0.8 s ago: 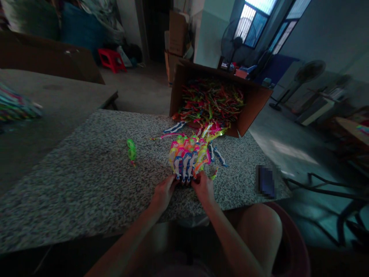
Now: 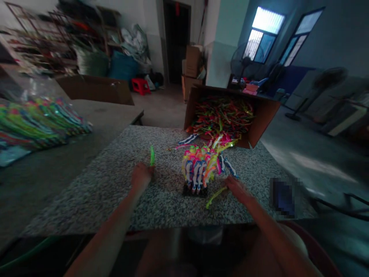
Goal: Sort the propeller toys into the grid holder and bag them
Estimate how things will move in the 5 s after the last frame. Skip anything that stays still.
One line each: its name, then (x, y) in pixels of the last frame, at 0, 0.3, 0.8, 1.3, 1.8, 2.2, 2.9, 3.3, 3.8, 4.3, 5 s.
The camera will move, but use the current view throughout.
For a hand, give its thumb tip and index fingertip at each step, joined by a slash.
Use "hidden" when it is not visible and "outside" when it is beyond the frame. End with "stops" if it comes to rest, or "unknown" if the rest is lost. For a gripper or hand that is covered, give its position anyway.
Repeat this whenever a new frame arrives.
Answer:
green propeller toy: (153, 156) (152, 157) (178, 171) (184, 167) (184, 168) (184, 167) (184, 166) (184, 165) (183, 168) (183, 168) (185, 163)
yellow propeller toy: (217, 195) (240, 168) (224, 173) (215, 168) (214, 170) (219, 168) (231, 167) (231, 166) (229, 169) (213, 170) (212, 161)
right hand: (232, 184)/(226, 183) (233, 188)/(232, 185) (210, 188)/(212, 187) (210, 188)/(210, 184) (208, 188)/(210, 183) (211, 185)/(212, 182) (202, 185)/(204, 183) (222, 175)/(227, 175) (219, 186)/(221, 183) (207, 185)/(208, 183) (237, 176)/(233, 175)

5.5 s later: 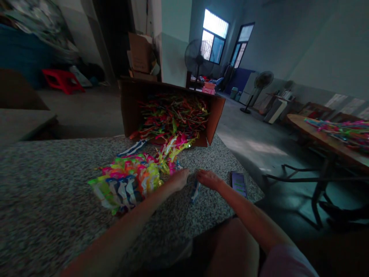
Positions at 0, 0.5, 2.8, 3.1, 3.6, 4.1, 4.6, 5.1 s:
blue propeller toy: (189, 166) (201, 164) (65, 203) (65, 203) (65, 203) (65, 203) (66, 204) (64, 211)
blue propeller toy: (195, 191) (205, 184) (185, 172) stops
yellow propeller toy: hidden hidden (192, 178) (177, 185) (159, 188) (153, 189) (155, 192) (155, 192)
yellow propeller toy: hidden hidden hidden outside (124, 205) (121, 200) (120, 204) (120, 204)
pink propeller toy: hidden hidden (173, 174) (173, 174) (173, 174) (173, 174) (173, 174) (181, 194)
right hand: (201, 179)/(198, 182) (217, 179)/(213, 178) (188, 189)/(187, 186) (159, 210)/(162, 208) (154, 212)/(155, 208) (150, 217)/(151, 214) (183, 177)/(186, 171) (195, 203)/(192, 202)

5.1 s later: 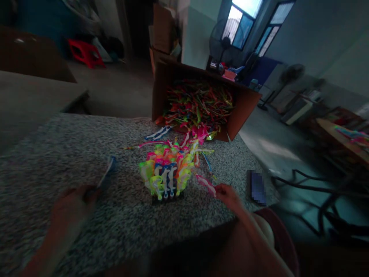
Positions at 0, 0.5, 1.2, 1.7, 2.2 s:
blue propeller toy: (111, 183) (109, 188) (111, 194) (137, 194) (152, 188)
pink propeller toy: (206, 185) (203, 191) (200, 182) (203, 181) (190, 179)
right hand: (218, 195)/(214, 194) (210, 183)/(209, 177) (190, 200)/(194, 200) (188, 197)/(190, 195) (185, 197)/(186, 193)

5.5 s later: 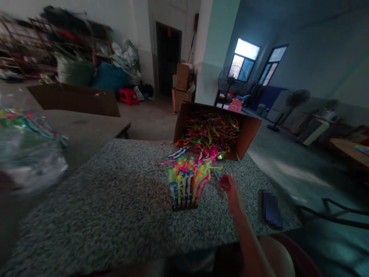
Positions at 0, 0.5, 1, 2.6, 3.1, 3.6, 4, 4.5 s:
black grid holder with toys: (184, 205) (186, 205) (187, 205) (184, 205) (181, 202) (177, 199) (175, 197) (169, 207)
clear plastic bag: hidden hidden (169, 191) (183, 194) (183, 194) (182, 194) (178, 200) (170, 188)
right hand: (225, 176)/(217, 178) (206, 168)/(194, 177) (191, 185)/(192, 169) unknown

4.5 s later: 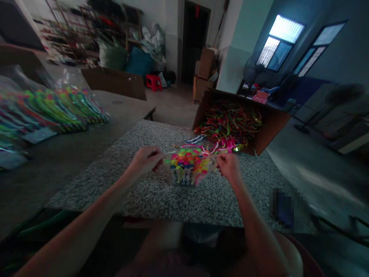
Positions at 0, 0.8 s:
right hand: (218, 156)/(214, 161) (122, 184)/(125, 170)

